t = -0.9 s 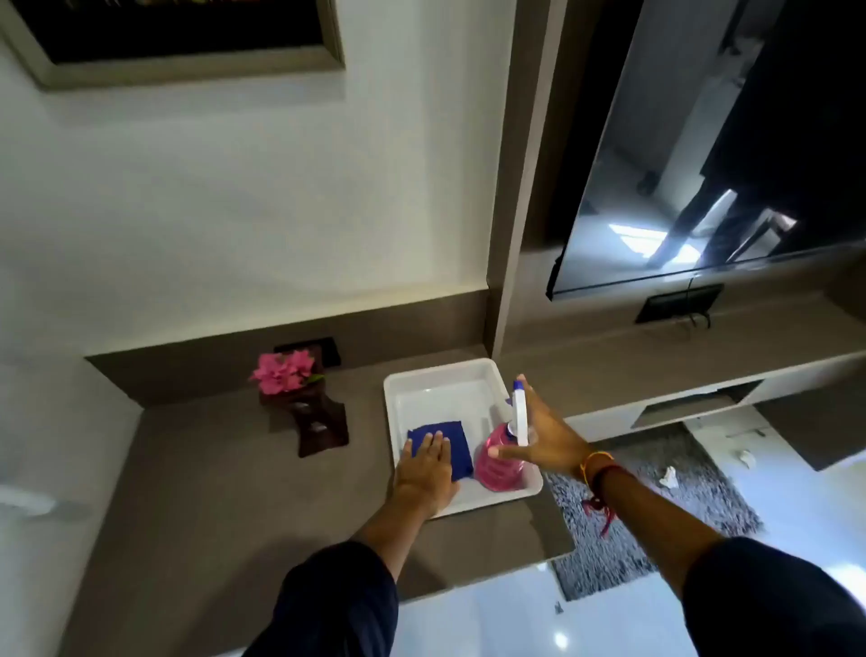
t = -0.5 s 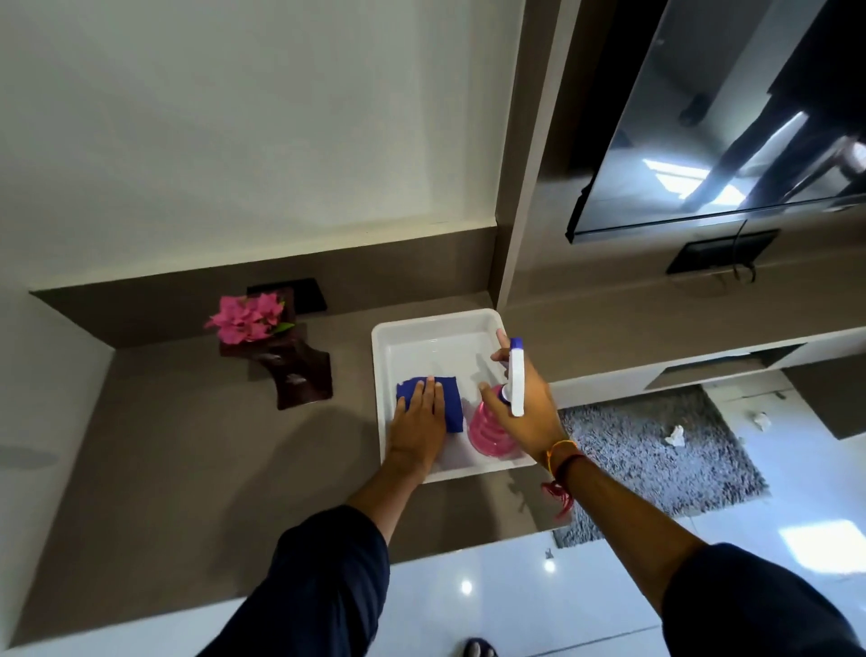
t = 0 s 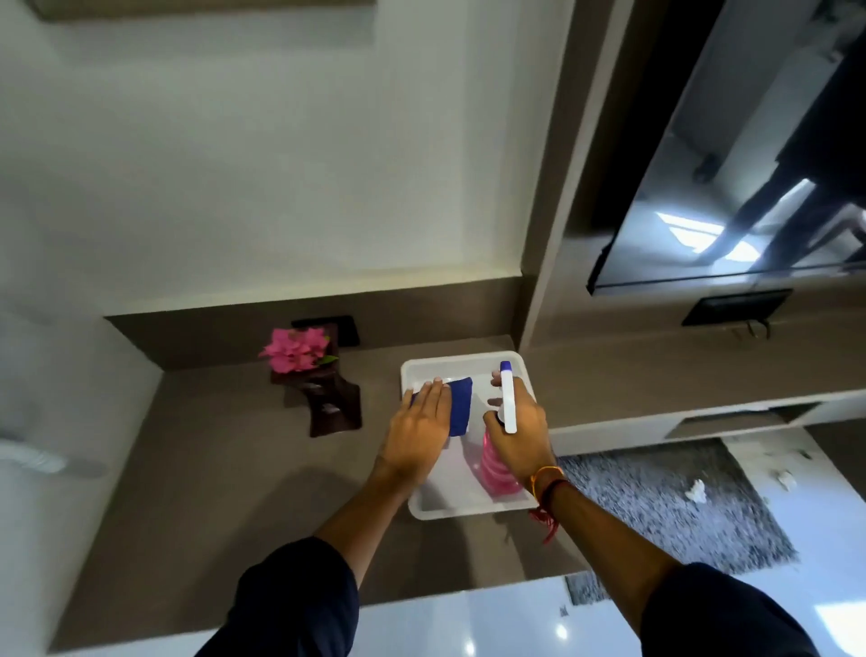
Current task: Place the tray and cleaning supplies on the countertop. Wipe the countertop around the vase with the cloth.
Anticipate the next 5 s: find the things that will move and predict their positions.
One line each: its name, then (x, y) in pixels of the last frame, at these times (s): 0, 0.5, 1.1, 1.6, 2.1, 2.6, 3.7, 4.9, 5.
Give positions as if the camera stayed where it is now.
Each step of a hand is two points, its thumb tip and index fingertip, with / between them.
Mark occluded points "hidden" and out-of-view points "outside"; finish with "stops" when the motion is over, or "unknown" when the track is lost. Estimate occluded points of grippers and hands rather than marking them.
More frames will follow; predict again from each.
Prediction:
blue cloth: (448, 408) (292, 476) (320, 480) (416, 448) (414, 444) (359, 438) (279, 434) (320, 440) (319, 447)
pink spray bottle: (501, 452) (379, 531) (422, 498) (505, 429) (510, 439) (507, 450) stops
left hand: (437, 436)/(441, 388) (276, 521)/(275, 470) (305, 504)/(307, 457) (395, 463)/(403, 419) (396, 466)/(400, 421) (339, 461)/(344, 412) (272, 436)/(267, 440) (347, 443)/(312, 426) (349, 444)/(324, 428)
right hand: (491, 411)/(492, 380) (328, 472)/(328, 468) (378, 431)/(377, 431) (482, 385)/(496, 367) (495, 453)/(532, 349) (368, 413)/(375, 324) (315, 378)/(328, 334) (316, 384)/(325, 345) (315, 384)/(325, 345)

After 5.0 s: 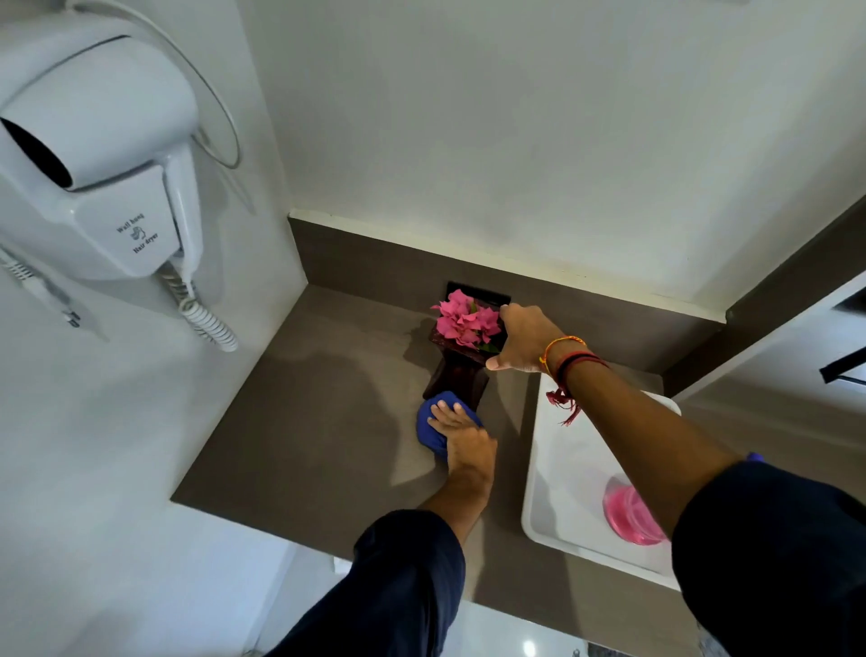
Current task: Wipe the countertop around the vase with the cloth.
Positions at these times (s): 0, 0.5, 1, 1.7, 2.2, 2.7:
blue cloth: (444, 420) (432, 378) (412, 410) (426, 392) (433, 414) (446, 426)
left hand: (474, 431)/(454, 404) (433, 408)/(420, 372) (411, 417)/(416, 404) (414, 396)/(419, 391) (437, 433)/(449, 401) (456, 439)/(472, 407)

